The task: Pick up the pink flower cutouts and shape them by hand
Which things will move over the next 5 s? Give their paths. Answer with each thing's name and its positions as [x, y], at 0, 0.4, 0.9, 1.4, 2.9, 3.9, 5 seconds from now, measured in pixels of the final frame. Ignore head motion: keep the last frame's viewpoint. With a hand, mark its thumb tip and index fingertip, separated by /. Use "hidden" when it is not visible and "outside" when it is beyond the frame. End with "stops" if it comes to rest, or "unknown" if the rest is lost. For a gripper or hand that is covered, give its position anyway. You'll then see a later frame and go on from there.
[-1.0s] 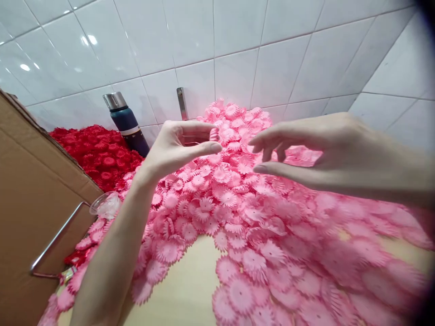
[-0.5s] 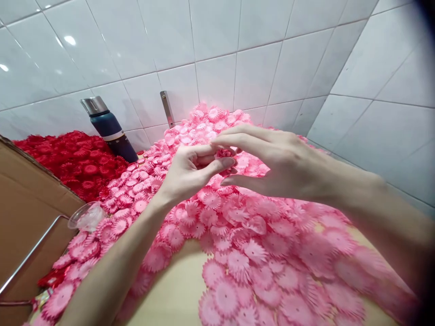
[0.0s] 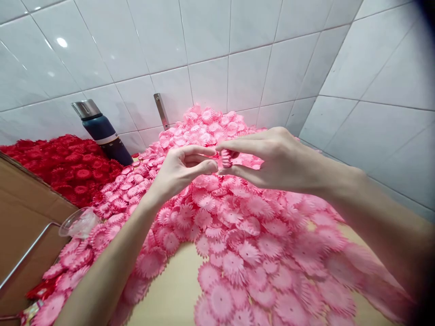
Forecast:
small stack of pink flower cutouts: [226, 158] [224, 162] [224, 165] [221, 169] [226, 170] [259, 166] [225, 185]
left hand: [220, 166]/[221, 156] [229, 182]/[234, 150] [222, 177]/[229, 161] [225, 178]/[231, 162] [231, 178]/[228, 187] [189, 265]/[186, 258] [231, 203]/[223, 209]
right hand: [227, 166]/[225, 171] [225, 170]/[234, 181] [233, 175]/[224, 168] [228, 178]/[239, 186] [227, 184]/[238, 183] [264, 175]/[277, 174] unknown

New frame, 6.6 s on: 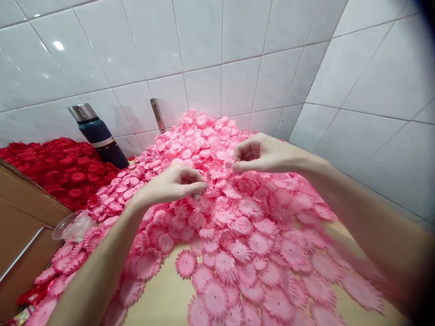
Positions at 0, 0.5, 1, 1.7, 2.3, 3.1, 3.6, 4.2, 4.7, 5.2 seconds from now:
small stack of pink flower cutouts: [204, 184] [210, 181] [214, 182] [212, 181] [214, 179] [210, 171] [209, 175] [211, 179] [212, 182] [210, 176]
left hand: [209, 188]/[206, 199] [216, 190]/[212, 196] [217, 186]/[212, 194] [219, 187]/[213, 192] [220, 188]/[214, 190] [219, 182]/[211, 188] [218, 179]/[203, 197] [218, 180]/[205, 200] [221, 185]/[209, 201] [219, 183]/[203, 194]
right hand: [236, 172]/[242, 170] [218, 188]/[219, 192] [222, 183]/[224, 188] [217, 187]/[219, 191] [217, 185]/[223, 191] [213, 171]/[236, 181] [214, 185]/[217, 180] [215, 188]/[215, 180] [215, 190]/[214, 185] [224, 158]/[229, 153]

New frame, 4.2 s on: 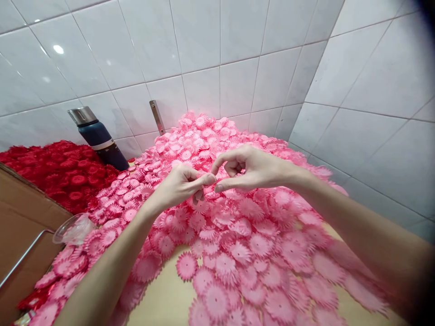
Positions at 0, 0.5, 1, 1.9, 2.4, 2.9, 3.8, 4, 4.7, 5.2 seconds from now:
small stack of pink flower cutouts: [211, 180] [211, 184] [209, 178] [210, 170] hidden hidden hidden hidden hidden hidden
left hand: [218, 181]/[205, 202] [220, 186]/[209, 203] [219, 184]/[203, 195] [217, 174]/[199, 192] [164, 151]/[162, 155] unknown
right hand: [215, 189]/[215, 182] [214, 191]/[214, 186] [224, 159]/[228, 154] [213, 176]/[213, 180] [224, 158]/[249, 152] [224, 165]/[231, 167] [219, 177]/[216, 163] [219, 164]/[215, 158] [216, 174]/[214, 180] [216, 173]/[215, 182]

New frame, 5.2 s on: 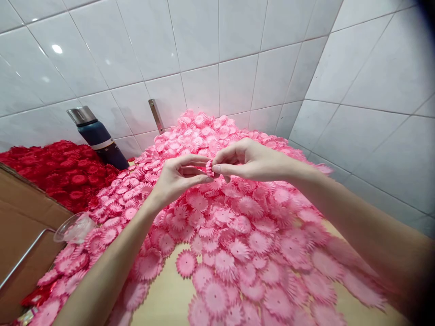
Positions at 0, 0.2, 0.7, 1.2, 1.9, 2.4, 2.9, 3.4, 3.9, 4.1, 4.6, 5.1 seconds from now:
small stack of pink flower cutouts: [210, 168] [210, 166] [207, 198] [195, 204] [191, 208] [196, 213] [202, 211] [199, 217] [194, 213] [198, 216] [195, 208] [196, 208]
left hand: [215, 182]/[215, 162] [211, 178]/[212, 160] [206, 205]/[194, 194] [194, 204]/[189, 199] [199, 213]/[202, 217] [204, 216]/[191, 210] [205, 219]/[199, 214] [208, 224]/[203, 213] [198, 219]/[196, 209] [191, 215]/[195, 212] [192, 212]/[195, 211] [190, 213]/[192, 204]
right hand: [214, 171]/[213, 180] [216, 171]/[214, 179] [207, 205]/[209, 203] [201, 201]/[194, 198] [193, 211]/[193, 195] [205, 208]/[207, 193] [207, 211]/[202, 214] [203, 218]/[197, 214] [199, 214]/[194, 212] [198, 210]/[194, 215] [199, 211]/[190, 211] [200, 210]/[194, 210]

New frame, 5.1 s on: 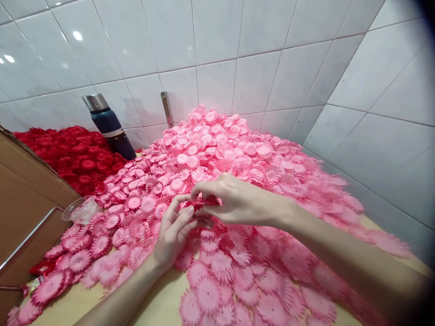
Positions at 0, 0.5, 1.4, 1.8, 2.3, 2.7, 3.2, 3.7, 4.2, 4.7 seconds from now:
small stack of pink flower cutouts: [198, 205] [195, 206] [189, 213] [203, 210] [205, 211] [203, 212] [204, 210] [200, 210] [199, 209] [195, 210]
left hand: [192, 209]/[194, 200] [198, 218]/[195, 203] [189, 203]/[187, 208] [206, 219]/[204, 222] [208, 221]/[207, 222] [204, 218]/[204, 218] [207, 227]/[208, 217] [197, 212]/[198, 209] [194, 212]/[197, 207] [200, 214]/[200, 213]
right hand: [202, 207]/[196, 207] [192, 212]/[183, 194] [212, 201]/[237, 201] [205, 210]/[201, 198] [210, 210]/[204, 212] [210, 208]/[200, 199] [204, 211]/[201, 211] [205, 211]/[199, 211] [205, 207]/[204, 201] [192, 209]/[198, 204]

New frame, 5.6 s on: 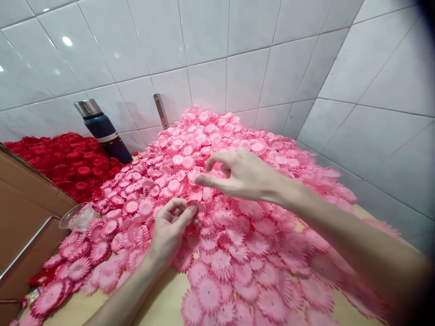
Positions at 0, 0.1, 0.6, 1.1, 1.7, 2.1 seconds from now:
left hand: [195, 206]/[190, 209] [199, 211]/[195, 210] [193, 208]/[200, 212] [199, 211]/[198, 209] stops
right hand: [197, 185]/[210, 178] [196, 209]/[203, 203] [204, 211]/[203, 208] [201, 206]/[199, 206] [198, 209]/[198, 201] [205, 204]/[201, 202]

